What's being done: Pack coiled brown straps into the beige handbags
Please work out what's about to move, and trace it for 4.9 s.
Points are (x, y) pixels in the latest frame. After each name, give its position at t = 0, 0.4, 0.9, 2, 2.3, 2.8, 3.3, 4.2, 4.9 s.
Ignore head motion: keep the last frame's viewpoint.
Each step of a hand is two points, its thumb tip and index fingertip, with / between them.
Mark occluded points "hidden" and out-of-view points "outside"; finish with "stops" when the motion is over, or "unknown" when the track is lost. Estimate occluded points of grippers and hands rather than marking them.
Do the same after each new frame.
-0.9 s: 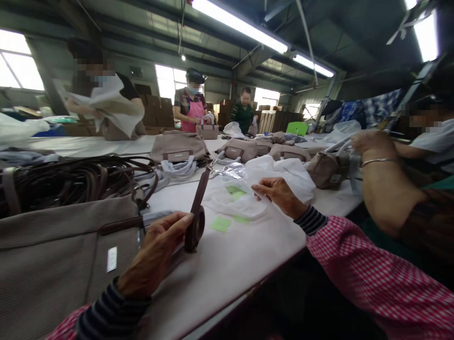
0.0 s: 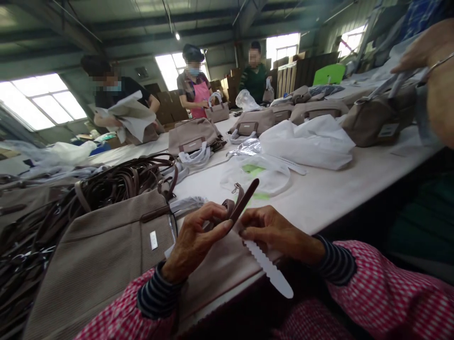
coiled brown strap: (227, 212) (242, 227) (244, 238) (240, 242) (237, 242) (238, 242) (235, 240) (239, 238) (239, 239)
white serrated tie strip: (266, 264) (282, 273) (267, 286) (247, 233) (241, 236) (243, 238) (239, 234) (247, 238) (249, 240)
left hand: (233, 222)/(231, 223) (250, 238)/(247, 241) (254, 256)/(254, 260) (240, 229)/(240, 237) (236, 222)/(235, 232) (236, 224)/(235, 232) (238, 226)/(239, 229) (242, 222)/(238, 230) (244, 225)/(243, 234)
right hand: (241, 234)/(236, 229) (258, 241)/(257, 239) (269, 273)/(259, 280) (244, 229)/(251, 230) (242, 235)/(249, 240) (233, 235)/(249, 242) (232, 232)/(244, 235) (240, 238)/(246, 234) (244, 238)/(249, 236)

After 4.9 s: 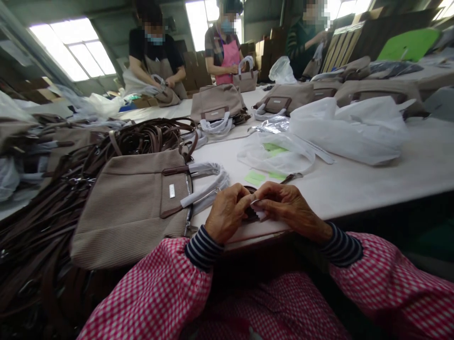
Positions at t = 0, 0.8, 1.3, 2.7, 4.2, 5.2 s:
coiled brown strap: (248, 205) (246, 201) (244, 200) (236, 207) (233, 212) (233, 212)
white serrated tie strip: (258, 208) (250, 201) (258, 197) (259, 211) (252, 218) (252, 218)
beige handbag with wrapped handles: (133, 208) (133, 208) (133, 208) (133, 208) (129, 218) (145, 223)
left hand: (255, 194)/(252, 202) (248, 188)/(247, 197) (248, 213)/(251, 206) (260, 222)/(261, 225) (145, 181)/(140, 152) (172, 191)/(181, 189)
right hand: (254, 204)/(258, 204) (249, 204)/(253, 203) (256, 197)/(262, 203) (249, 200)/(259, 212) (194, 191)/(189, 192) (195, 182)/(190, 184)

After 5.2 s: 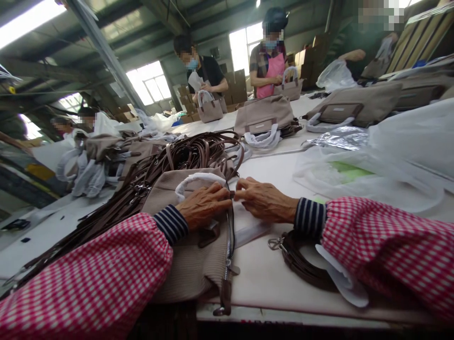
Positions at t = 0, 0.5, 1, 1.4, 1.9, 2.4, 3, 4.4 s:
beige handbag with wrapped handles: (193, 244) (203, 244) (209, 243) (204, 243) (206, 241) (203, 246) (197, 252) (199, 250)
left hand: (218, 209)/(227, 208) (215, 191)/(225, 197) (208, 201)/(213, 205) (204, 202)/(205, 204) (202, 201)/(203, 204) (199, 210)/(202, 210) (209, 208)/(211, 211) (208, 208)/(213, 205)
right hand: (244, 202)/(238, 204) (271, 185)/(267, 188) (250, 192)/(247, 196) (233, 208)/(230, 205) (226, 215)/(228, 216) (227, 218)/(226, 220) (226, 218)/(227, 219) (232, 216)/(222, 210)

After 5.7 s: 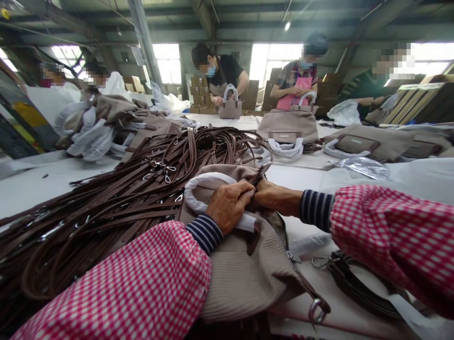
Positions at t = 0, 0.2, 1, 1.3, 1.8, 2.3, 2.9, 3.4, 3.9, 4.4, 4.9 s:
beige handbag with wrapped handles: (238, 247) (238, 248) (238, 245) (237, 246) (238, 246) (238, 247) (238, 246) (238, 245) (237, 242) (242, 238) (239, 240)
left hand: (252, 192)/(256, 195) (248, 193)/(253, 192) (240, 202)/(248, 199) (240, 200)/(248, 198) (238, 201)/(247, 199) (238, 199)/(248, 195) (239, 198)/(249, 194) (245, 201)/(247, 202) (255, 202)/(254, 208) (251, 204)/(259, 206) (249, 203)/(256, 205)

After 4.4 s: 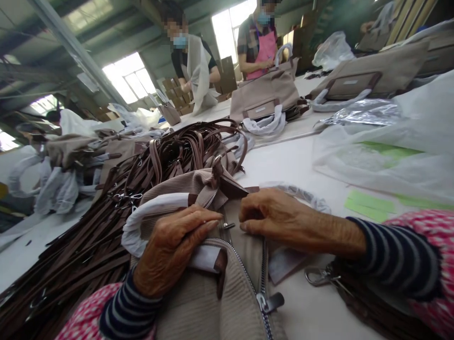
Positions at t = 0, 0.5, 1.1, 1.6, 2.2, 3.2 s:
left hand: (214, 221)/(226, 219) (213, 219)/(223, 218) (215, 219)/(225, 221) (215, 228)/(226, 233) (213, 233)/(228, 236) (216, 229)/(217, 244)
right hand: (247, 224)/(247, 227) (234, 235)/(243, 235) (227, 228)/(230, 227) (242, 228)/(236, 227) (236, 231)/(231, 231) (228, 232)/(224, 234)

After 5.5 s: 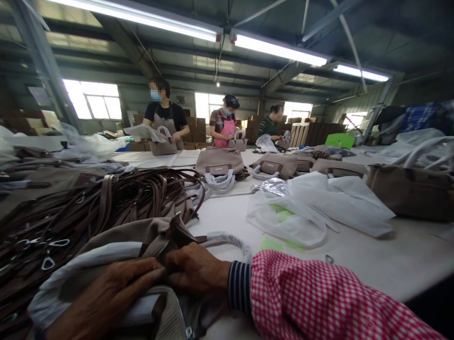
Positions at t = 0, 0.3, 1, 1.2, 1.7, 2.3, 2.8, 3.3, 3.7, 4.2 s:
beige handbag with wrapped handles: (124, 297) (125, 308) outside outside outside (137, 333) (138, 329) (137, 338) (141, 335) (140, 336)
right hand: (167, 286)/(170, 280) (166, 289)/(169, 276) (175, 272)/(177, 276) (174, 272)/(175, 278) (175, 266)/(173, 276) (175, 264)/(175, 264) (179, 270)/(177, 273) (169, 287)/(174, 294) (176, 274)/(176, 277) (178, 261)/(183, 259)

